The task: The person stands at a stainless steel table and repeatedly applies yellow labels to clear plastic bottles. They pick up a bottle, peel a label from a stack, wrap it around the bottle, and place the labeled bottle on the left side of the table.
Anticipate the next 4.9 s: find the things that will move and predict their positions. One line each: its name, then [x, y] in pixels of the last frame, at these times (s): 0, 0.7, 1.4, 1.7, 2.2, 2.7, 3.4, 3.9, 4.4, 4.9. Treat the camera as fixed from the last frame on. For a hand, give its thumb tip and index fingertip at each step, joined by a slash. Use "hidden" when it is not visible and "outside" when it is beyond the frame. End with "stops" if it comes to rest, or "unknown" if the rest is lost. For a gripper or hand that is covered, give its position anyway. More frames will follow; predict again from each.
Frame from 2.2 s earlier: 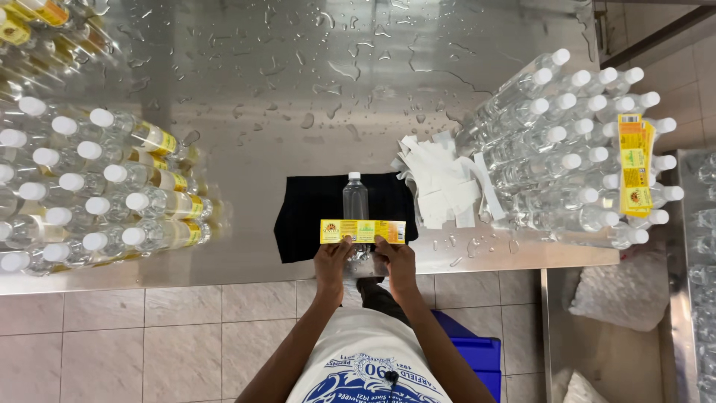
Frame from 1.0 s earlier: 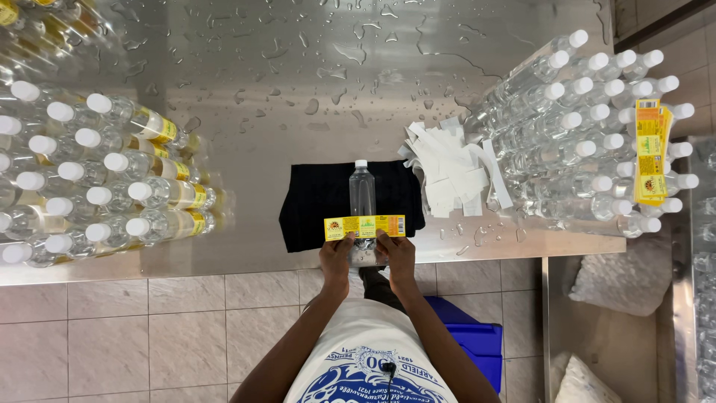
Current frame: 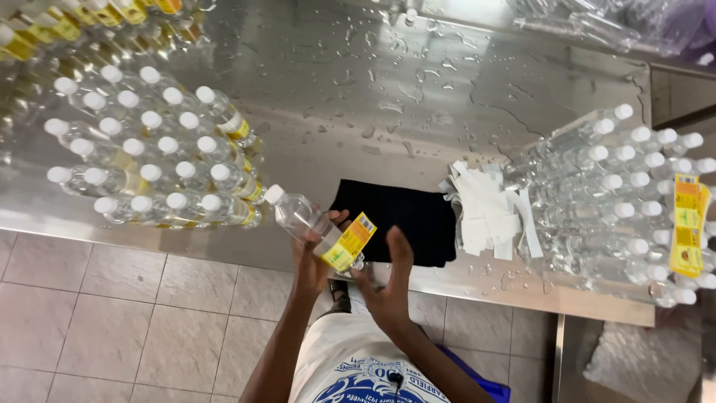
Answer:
clear plastic bottle with white cap: [313, 227] [222, 249] [191, 216] [168, 202] [153, 216] stops
yellow label: [348, 243] [244, 252] hidden hidden hidden hidden hidden hidden [151, 220] [151, 220]
cluster of labeled bottles: [162, 151] [162, 151] [180, 152] [179, 142] [190, 146] stops
clear plastic bottle with white cap: hidden hidden hidden hidden hidden hidden [554, 167] [517, 161] [406, 224] [410, 218]
yellow label: [688, 224] [688, 224] [688, 224] [688, 224] [688, 224] [688, 224] [686, 227] [689, 246] [464, 231] [400, 220]
left hand: [312, 235]/[320, 206] [252, 244]/[210, 238] [239, 219]/[160, 216] [229, 209]/[151, 200] [231, 220]/[183, 220] [380, 230]/[377, 206] [538, 190]/[542, 153] [538, 176]/[516, 150] [418, 221]/[405, 216] [392, 207]/[392, 208]
right hand: [347, 273]/[384, 231] [298, 269]/[299, 241] [228, 223]/[267, 156] [213, 214]/[253, 148] [264, 206]/[287, 157] [584, 287]/[583, 280] [686, 252]/[702, 248] [687, 287]/[679, 279] [486, 258]/[482, 250] [425, 265]/[423, 252]

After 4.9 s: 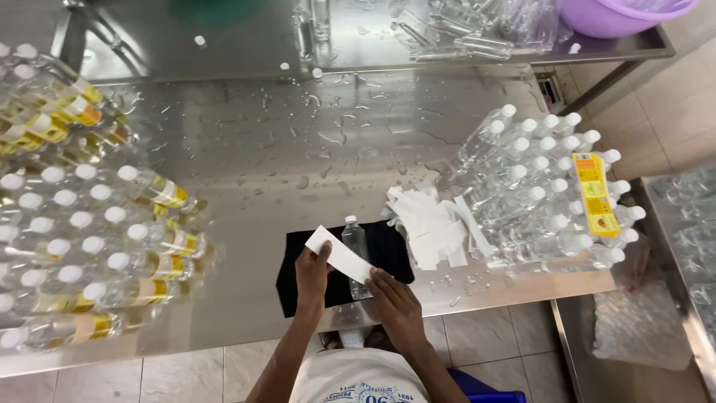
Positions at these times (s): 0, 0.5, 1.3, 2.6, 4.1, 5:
yellow label: [340, 255] [325, 264] [332, 274] [434, 260] [388, 304] [366, 288]
left hand: [331, 244]/[334, 246] [325, 269]/[324, 274] [323, 268]/[329, 265] [412, 254]/[415, 254] [384, 276]/[385, 269] [357, 279]/[359, 276]
right hand: [374, 292]/[367, 280] [330, 279]/[334, 254] [333, 289]/[337, 260] [422, 266]/[427, 243] [408, 277]/[410, 263] [361, 296]/[370, 261]

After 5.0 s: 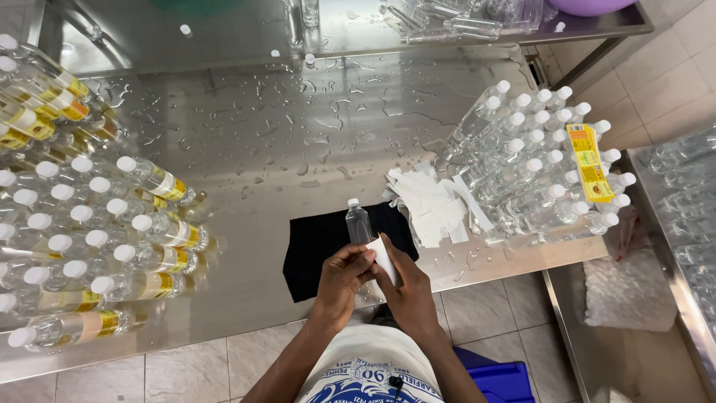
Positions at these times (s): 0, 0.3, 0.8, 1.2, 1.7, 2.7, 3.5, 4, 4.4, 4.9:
yellow label: [383, 260] [382, 259] [403, 259] [424, 247] [435, 240] [411, 243] [352, 279] [347, 263] [358, 254] [391, 235]
left hand: [371, 254]/[372, 252] [373, 257]/[375, 248] [393, 256]/[395, 248] [407, 245]/[408, 236] [422, 238]/[423, 237] [408, 248]/[404, 234] [364, 254]/[354, 234] [370, 274]/[372, 254] [375, 274]/[381, 257] [388, 267]/[395, 250]
right hand: [376, 269]/[383, 235] [377, 273]/[388, 239] [398, 266]/[401, 243] [423, 252]/[427, 229] [433, 248]/[439, 221] [419, 257]/[409, 235] [376, 257]/[372, 250] [387, 265]/[381, 253] [388, 266]/[382, 255] [402, 258]/[396, 249]

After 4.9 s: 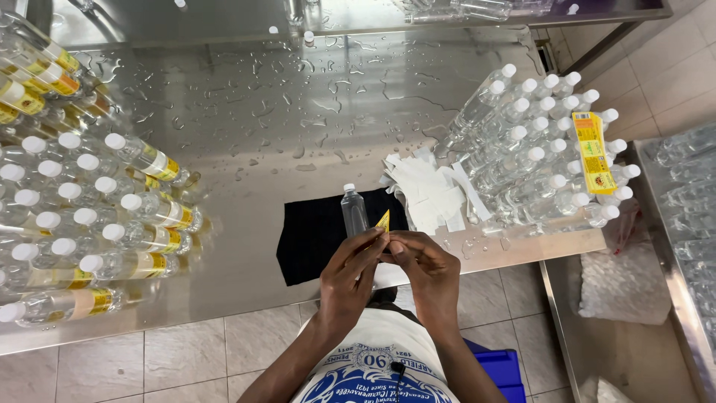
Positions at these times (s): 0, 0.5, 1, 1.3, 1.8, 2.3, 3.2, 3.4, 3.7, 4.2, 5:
yellow label: [383, 223] [397, 215] [403, 211] [402, 212] [399, 216] [397, 217] [396, 213] stops
left hand: [379, 255]/[386, 238] [392, 246]/[399, 229] [396, 242]/[404, 227] [394, 243]/[403, 228] [391, 247]/[399, 232] [387, 249]/[395, 234] [385, 245]/[394, 230] stops
right hand: [393, 246]/[387, 237] [405, 237]/[400, 227] [410, 234]/[404, 225] [408, 235]/[403, 226] [404, 239]/[399, 229] [401, 242]/[396, 231] [399, 236]/[395, 227] stops

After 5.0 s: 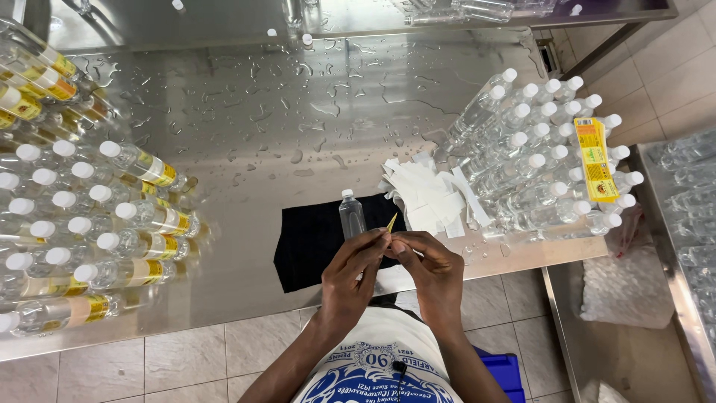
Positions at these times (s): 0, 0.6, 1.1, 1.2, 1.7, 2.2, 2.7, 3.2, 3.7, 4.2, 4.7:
yellow label: [392, 224] [391, 225] [392, 225] [392, 225] [397, 232] [401, 229] [407, 240] [384, 206] [336, 201] [379, 208] [372, 228]
white label backing strip: hidden hidden hidden hidden hidden hidden hidden [426, 217] [446, 198] stops
left hand: [381, 256]/[388, 240] [381, 257]/[388, 241] [381, 257]/[388, 240] [380, 256]/[388, 240] [382, 252]/[389, 237] [388, 252]/[397, 238] [395, 249]/[401, 236] [363, 216]/[371, 210] [320, 213]/[324, 208] [384, 231]/[382, 217] [344, 247]/[336, 243]
right hand: [394, 247]/[389, 236] [393, 247]/[389, 237] [394, 248]/[388, 238] [394, 247]/[388, 239] [392, 244]/[390, 241] [397, 245]/[394, 241] [406, 246]/[405, 243] [443, 231]/[439, 231] [469, 206]/[478, 201] [387, 217]/[388, 210] [380, 232]/[378, 231]

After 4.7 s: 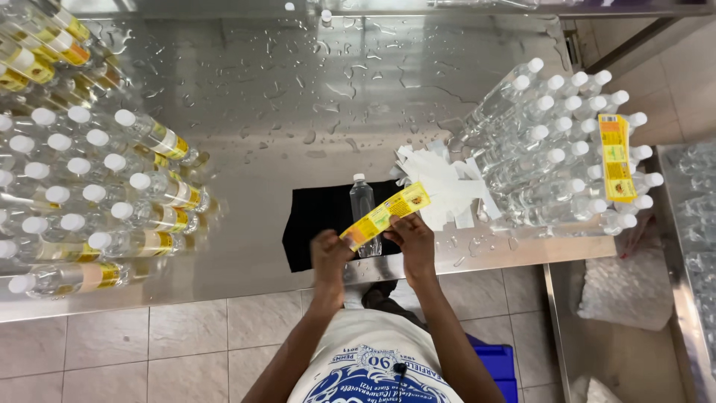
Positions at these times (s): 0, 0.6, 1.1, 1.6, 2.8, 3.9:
clear plastic bottle with white cap: [365, 210] [365, 210] [365, 210] [365, 210] [365, 210] [220, 264]
yellow label: [384, 216] [363, 228] [371, 233] [370, 236] [367, 238] [253, 274]
left hand: [355, 234]/[347, 229] [354, 226]/[350, 221] [359, 238]/[356, 236] [359, 237]/[351, 240] [356, 244]/[344, 241] [240, 263]/[233, 241]
right hand: [392, 221]/[390, 220] [411, 221]/[406, 205] [378, 237]/[378, 242] [375, 238]/[379, 247] [365, 242]/[387, 235] [254, 288]/[254, 247]

